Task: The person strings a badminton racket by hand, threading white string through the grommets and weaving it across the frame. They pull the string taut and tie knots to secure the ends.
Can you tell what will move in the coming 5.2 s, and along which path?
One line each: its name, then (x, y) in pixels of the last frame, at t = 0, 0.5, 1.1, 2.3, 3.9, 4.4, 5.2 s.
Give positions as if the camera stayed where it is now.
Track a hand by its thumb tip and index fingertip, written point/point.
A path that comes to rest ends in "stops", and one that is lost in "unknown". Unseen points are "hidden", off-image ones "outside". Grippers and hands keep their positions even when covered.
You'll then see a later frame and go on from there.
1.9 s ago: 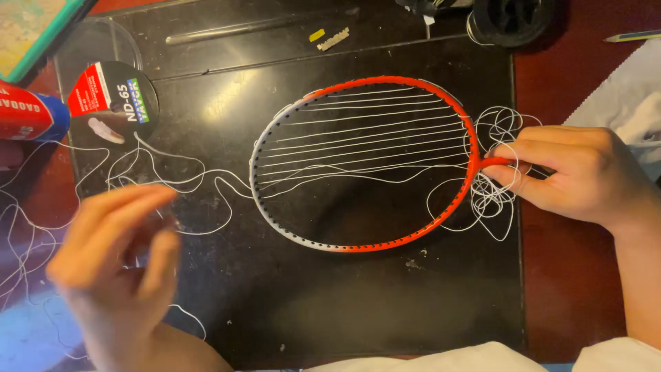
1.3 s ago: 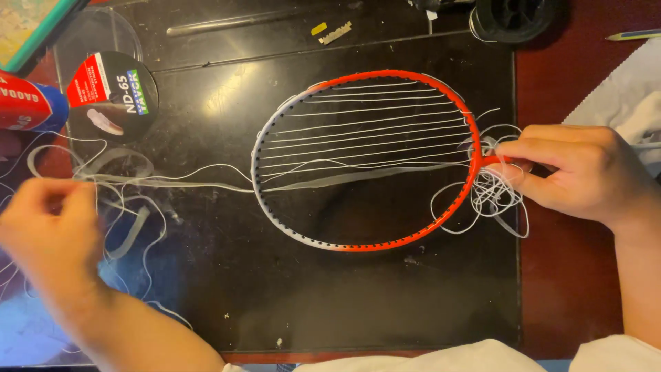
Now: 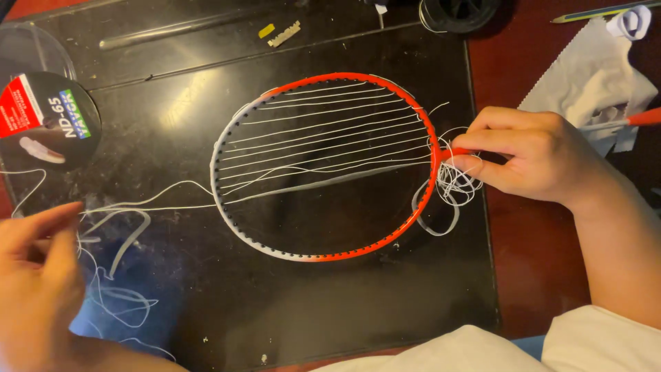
red and white badminton racket: (436, 155) (432, 155) (435, 158) (435, 156) (405, 151) (400, 153) (391, 160)
white racket string: (455, 181) (453, 182) (455, 186) (457, 182) (465, 174) (452, 178) (442, 181)
left hand: (71, 230)/(72, 223) (28, 229)/(8, 198) (213, 222)/(209, 210) (215, 214)/(200, 181) (205, 201)/(214, 204) (199, 194)/(205, 209) (188, 189)/(198, 207)
right hand: (457, 162)/(459, 146) (454, 161)/(456, 145) (455, 163)/(461, 146) (457, 163)/(450, 143) (558, 190)/(578, 181) unknown

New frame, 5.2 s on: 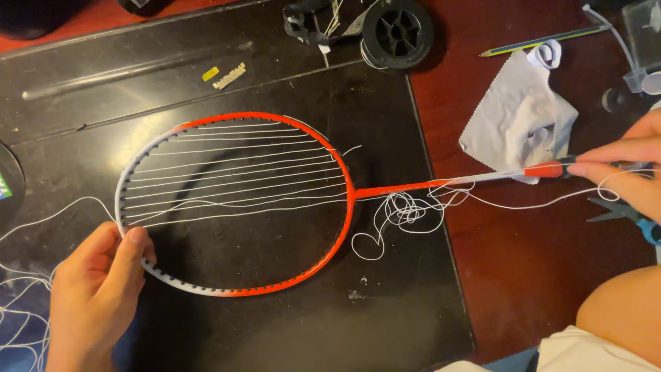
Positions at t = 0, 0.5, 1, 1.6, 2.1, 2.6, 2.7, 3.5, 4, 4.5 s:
red and white badminton racket: (352, 194) (353, 198) (347, 191) (355, 211) (354, 216) (354, 216) (354, 216) (354, 207) stops
white racket string: (407, 210) (404, 206) (400, 201) (379, 231) (385, 229) (386, 221) (386, 221) (384, 226) (393, 231) (395, 237)
left hand: (139, 233)/(152, 250) (142, 236)/(154, 254) (136, 241)/(147, 260) (87, 266)/(86, 273) (134, 262)/(121, 260) (199, 283)/(188, 265) (278, 275)/(273, 251) (363, 237)/(360, 199) (359, 232)/(359, 195) (364, 247)/(376, 213)

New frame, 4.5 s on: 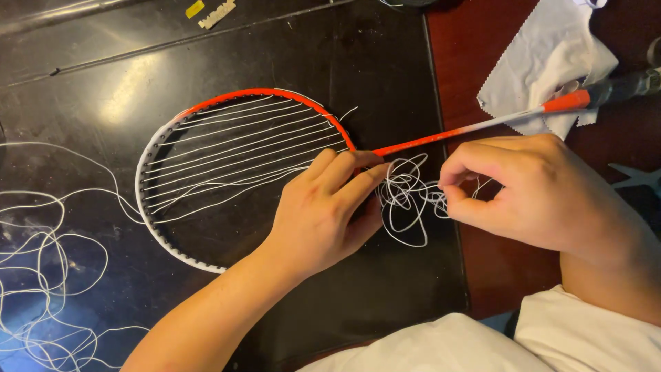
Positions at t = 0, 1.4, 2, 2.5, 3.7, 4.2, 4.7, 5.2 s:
white racket string: (406, 190) (412, 199) (397, 197) (399, 192) (393, 198) (389, 194) (390, 190) (397, 189)
left hand: (372, 201)/(386, 164) (378, 197)/(374, 191) (373, 201)/(373, 195) (366, 203)/(364, 196) (371, 204)/(369, 199) stops
right hand: (453, 194)/(459, 183) (427, 189)/(423, 171) (504, 92)/(491, 104) (653, 42)/(646, 58) (479, 101)/(488, 97) unknown

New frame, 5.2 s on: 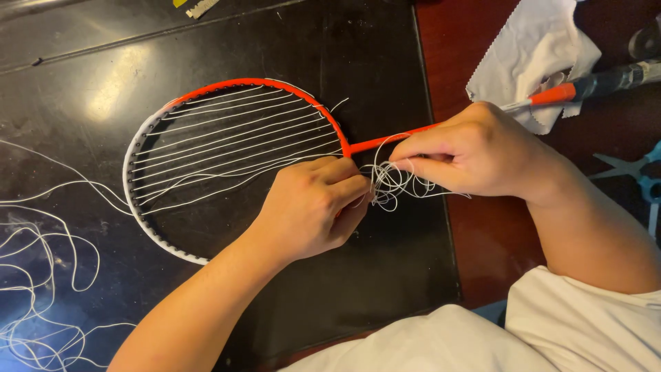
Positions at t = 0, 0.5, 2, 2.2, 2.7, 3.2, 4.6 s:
white racket string: (393, 181) (411, 162) (384, 156) (386, 157) (388, 160) (393, 176) (398, 186)
left hand: (364, 201)/(363, 196) (364, 196)/(363, 189) (363, 194)/(366, 177) (364, 194)/(367, 176) (364, 195)/(365, 181) (367, 197)/(367, 186) (374, 184)/(373, 172)
right hand: (408, 162)/(402, 154) (448, 120)/(447, 123) (396, 176)/(389, 167) (401, 189)/(396, 178) (398, 182)/(378, 162) (410, 175)/(420, 174) (406, 177)/(405, 165)

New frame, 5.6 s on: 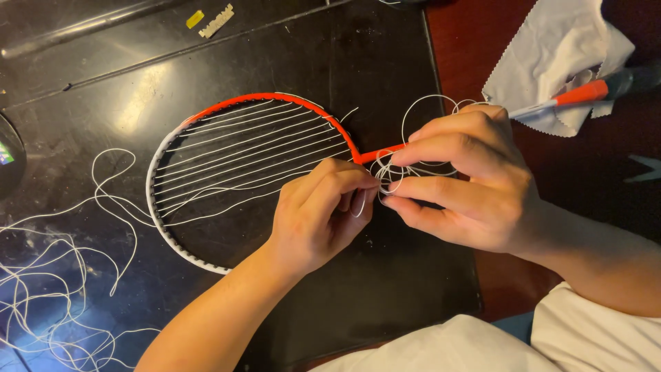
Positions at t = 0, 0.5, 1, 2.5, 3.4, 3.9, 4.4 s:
white racket string: (393, 174) (402, 165) (376, 164) (391, 178) (406, 180) (397, 200) (394, 188)
left hand: (369, 192)/(370, 179) (359, 189)/(358, 173) (354, 175)/(351, 168) (369, 195)/(372, 184) (370, 199)/(372, 185) (376, 204)/(378, 185) (372, 208)/(363, 193)
right hand: (392, 202)/(404, 190) (442, 167)/(453, 164) (535, 199)/(537, 191) (412, 182)/(423, 172) (441, 230)/(444, 188) (400, 197)/(404, 186) (406, 184)/(412, 181)

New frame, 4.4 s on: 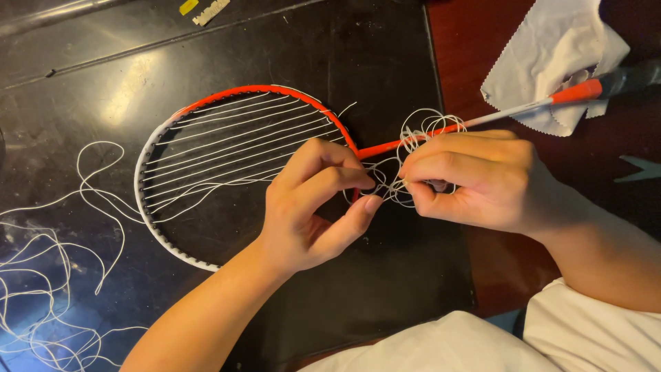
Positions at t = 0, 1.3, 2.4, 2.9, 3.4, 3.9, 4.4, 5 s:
white racket string: (398, 182) (399, 205) (394, 196) (402, 194) (400, 194) (393, 185) (397, 191) (400, 203)
left hand: (374, 202)/(366, 187) (372, 199)/(370, 187) (378, 204)/(375, 190) (382, 198)/(381, 182) (381, 197)/(381, 183) (371, 187)/(368, 178) (376, 188)/(376, 177) (369, 191)/(373, 177)
right hand: (410, 178)/(416, 175) (402, 213)/(406, 195) (400, 202)/(406, 188) (407, 199)/(413, 184) (401, 196)/(410, 182) (406, 192)/(408, 174) (399, 193)/(401, 182) (409, 199)/(398, 185)

